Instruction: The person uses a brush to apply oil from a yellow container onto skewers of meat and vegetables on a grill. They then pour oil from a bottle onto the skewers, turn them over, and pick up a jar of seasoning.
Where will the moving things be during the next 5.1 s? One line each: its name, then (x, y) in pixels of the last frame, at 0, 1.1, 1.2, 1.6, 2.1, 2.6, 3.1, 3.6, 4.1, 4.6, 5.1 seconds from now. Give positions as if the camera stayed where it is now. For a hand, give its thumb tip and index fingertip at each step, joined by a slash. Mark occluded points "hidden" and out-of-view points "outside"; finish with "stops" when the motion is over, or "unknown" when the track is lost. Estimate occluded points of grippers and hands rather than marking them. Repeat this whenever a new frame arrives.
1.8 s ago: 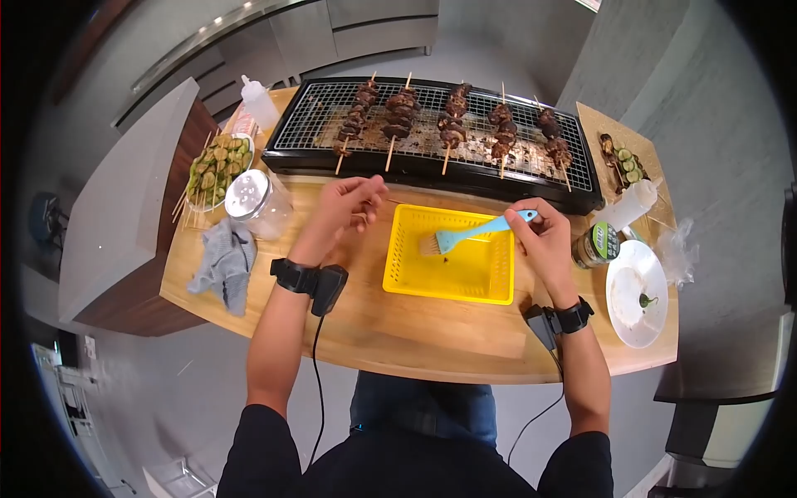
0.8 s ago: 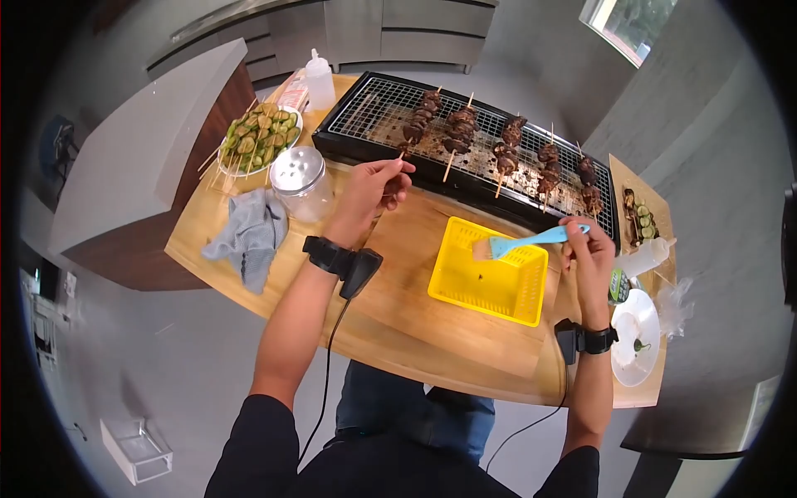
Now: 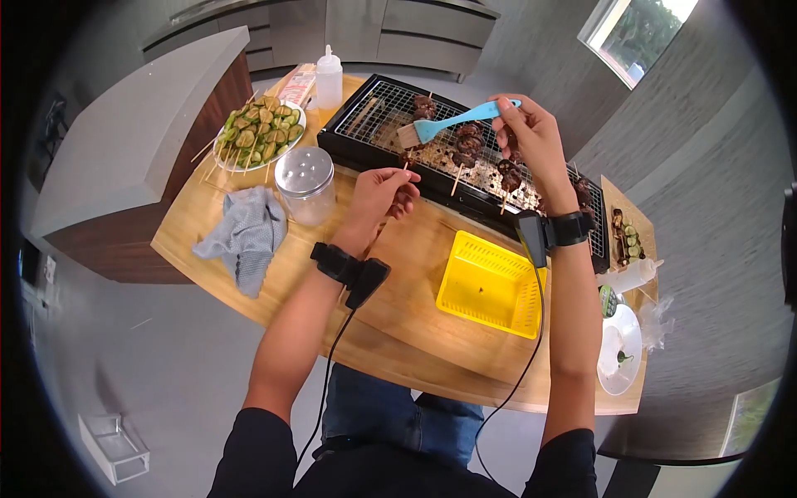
light blue basting brush: (456, 121) (466, 88) (457, 89) (430, 125) (462, 89) (462, 148) (521, 133) (532, 158) (536, 165) (564, 148) (561, 163)
left hand: (408, 173)/(416, 182) (395, 163)/(405, 178) (393, 163)/(403, 178) (393, 161)/(401, 176) (393, 161)/(402, 176) (397, 159)/(409, 175) (401, 162)/(411, 176) (400, 161)/(410, 176) (403, 161)/(409, 181) stops
right hand: (503, 101)/(489, 104) (485, 93)/(479, 84) (472, 89)/(467, 82) (450, 136)/(446, 126) (475, 91)/(472, 85) (500, 146)/(486, 139) (542, 143)/(536, 131) (554, 160)/(544, 152) (559, 165)/(546, 158) (580, 156)/(574, 144) (580, 163)/(573, 155)

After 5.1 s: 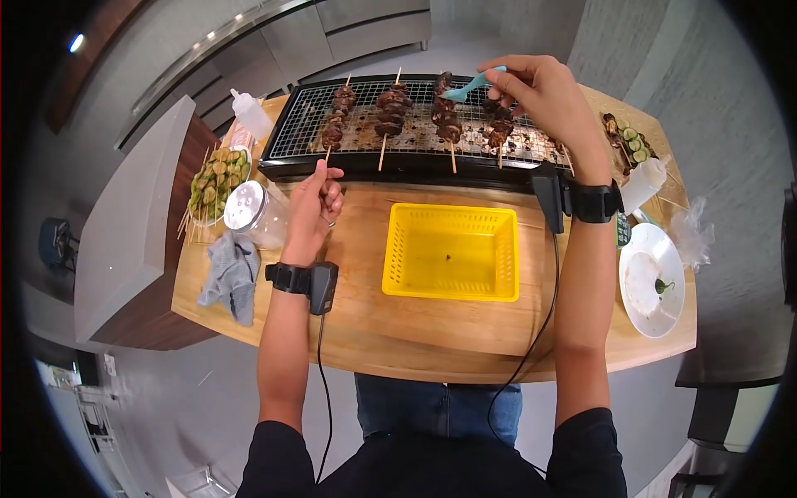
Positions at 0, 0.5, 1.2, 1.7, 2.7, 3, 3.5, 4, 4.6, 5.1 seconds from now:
light blue basting brush: (472, 85) (479, 94) (516, 76) (481, 78) (501, 79) (488, 71) (512, 71) (529, 75) (541, 77) (540, 89)
left hand: (320, 160)/(340, 175) (318, 160)/(335, 192) (471, 174)/(468, 172) (435, 177)/(437, 176) (443, 179)/(444, 180) (446, 179)/(444, 180) (450, 181)/(446, 180) (451, 181)/(449, 181) (451, 181)/(448, 182) (454, 204)/(444, 187)
right hand: (492, 74)/(487, 70) (496, 77)/(494, 78) (532, 63)/(526, 68) (512, 54)/(503, 58) (540, 56)/(532, 67) (520, 59)/(512, 67) (545, 56)/(537, 67) (560, 54)/(553, 64) (576, 50)/(570, 64) (570, 50)/(569, 65)

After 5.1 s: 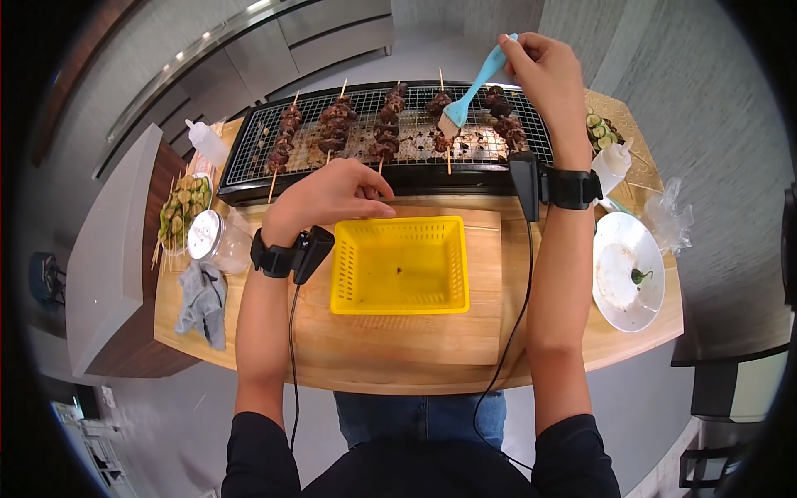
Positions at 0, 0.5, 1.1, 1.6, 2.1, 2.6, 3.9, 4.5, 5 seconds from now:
light blue basting brush: (477, 85) (481, 84) (478, 78) (492, 73) (517, 63) (506, 68) (532, 76) (545, 87) (547, 89)
right hand: (505, 38)/(509, 55) (506, 39)/(511, 54) (508, 37)/(509, 54) (517, 37)/(519, 49) (535, 43)/(538, 45) (526, 43)/(530, 45) (560, 43)/(567, 51) (574, 48)/(581, 57) (581, 49)/(589, 57)

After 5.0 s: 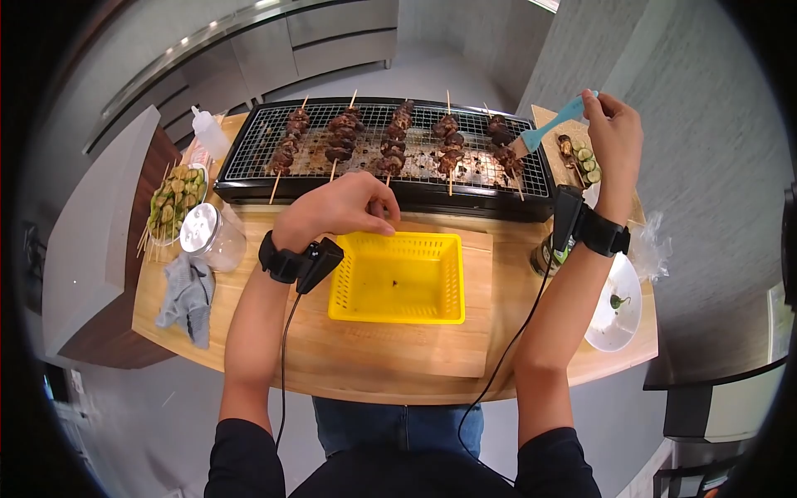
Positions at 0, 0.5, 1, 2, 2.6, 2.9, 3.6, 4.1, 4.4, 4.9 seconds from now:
light blue basting brush: (550, 124) (478, 174) (421, 233) (433, 261) (442, 260) (443, 257) (392, 267) (421, 276) (472, 237) (480, 233)
left hand: (391, 236)/(390, 222) (391, 235)/(391, 221) (389, 237)/(390, 222) (347, 234)/(355, 224) (342, 238)/(351, 225) (349, 239)/(357, 227) stops
right hand: (587, 91)/(593, 99) (507, 115)/(500, 124) (450, 181)/(449, 183) (477, 235)/(474, 233) (472, 235)/(474, 230) (478, 229)/(477, 226) (429, 239)/(431, 230) (450, 242)/(449, 233) (505, 203)/(505, 206) (511, 189)/(512, 198)

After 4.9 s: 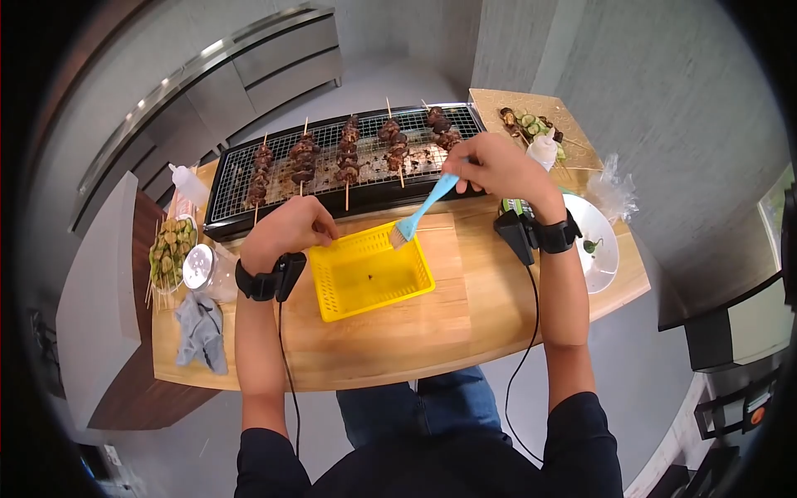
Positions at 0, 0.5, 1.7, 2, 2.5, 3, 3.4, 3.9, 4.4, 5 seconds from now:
light blue basting brush: (423, 209) (419, 217) (442, 242) stops
skewer of four cucumber slices: hidden hidden hidden (556, 145) (556, 145) (558, 145) (576, 125) (565, 97) (348, 133) (291, 146)
left hand: (324, 245)/(333, 233) (324, 244)/(333, 234) (315, 247)/(324, 235) (317, 246)/(325, 235) (320, 243)/(326, 233) (324, 234)/(329, 223) (335, 208)/(335, 201) (358, 215)/(356, 218) (324, 213)/(338, 216) (285, 219)/(297, 223)
right hand: (444, 166)/(450, 174) (445, 182)/(453, 188) (509, 203)/(514, 213) (582, 165)/(584, 173) (564, 162)/(562, 173) (564, 162)/(564, 175) (584, 148)/(577, 155) (556, 164)/(540, 150) (335, 226)/(322, 228) (401, 217)/(399, 215)

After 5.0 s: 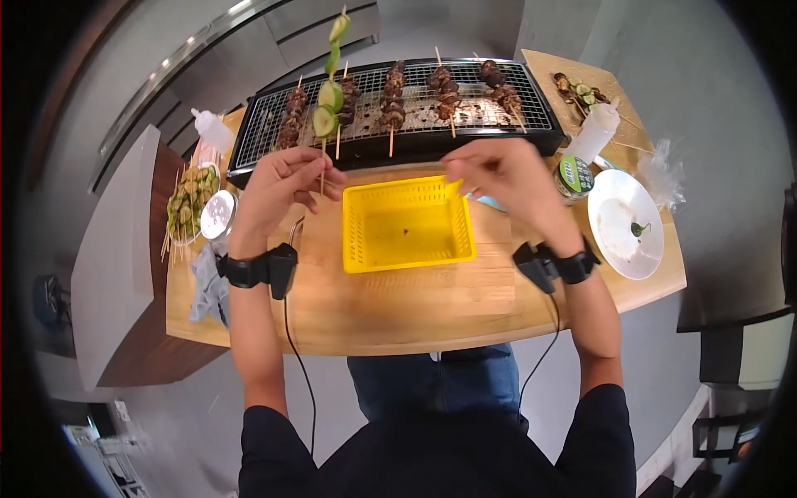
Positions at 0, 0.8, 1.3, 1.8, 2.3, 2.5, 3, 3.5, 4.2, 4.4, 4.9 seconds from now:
light blue basting brush: (489, 202) (491, 203) (489, 164) (442, 87) (393, 122) (388, 133) (397, 139) (425, 135) (458, 126) (458, 129) (481, 134)
skewer of four cucumber slices: (333, 80) (404, 209) (404, 197) (405, 195) (402, 189) (404, 190) (401, 188) stops
left hand: (319, 161)/(333, 167) (322, 217)/(328, 227) (328, 205)/(332, 218) (325, 195)/(326, 206) (313, 174)/(320, 181) (315, 175)/(321, 181) (312, 176)/(319, 178) (315, 180)/(322, 175) (309, 176)/(316, 171) (309, 177)/(315, 171) (303, 175)/(307, 172)
right hand: (456, 167)/(453, 165) (512, 212)/(516, 196) (516, 159)/(515, 156) (504, 35)/(493, 38) (437, 93)/(431, 88) (423, 104)/(418, 97) (431, 101)/(426, 98) (457, 94)/(452, 94) (491, 88)/(489, 87) (492, 87)/(490, 87) (513, 92)/(512, 94)

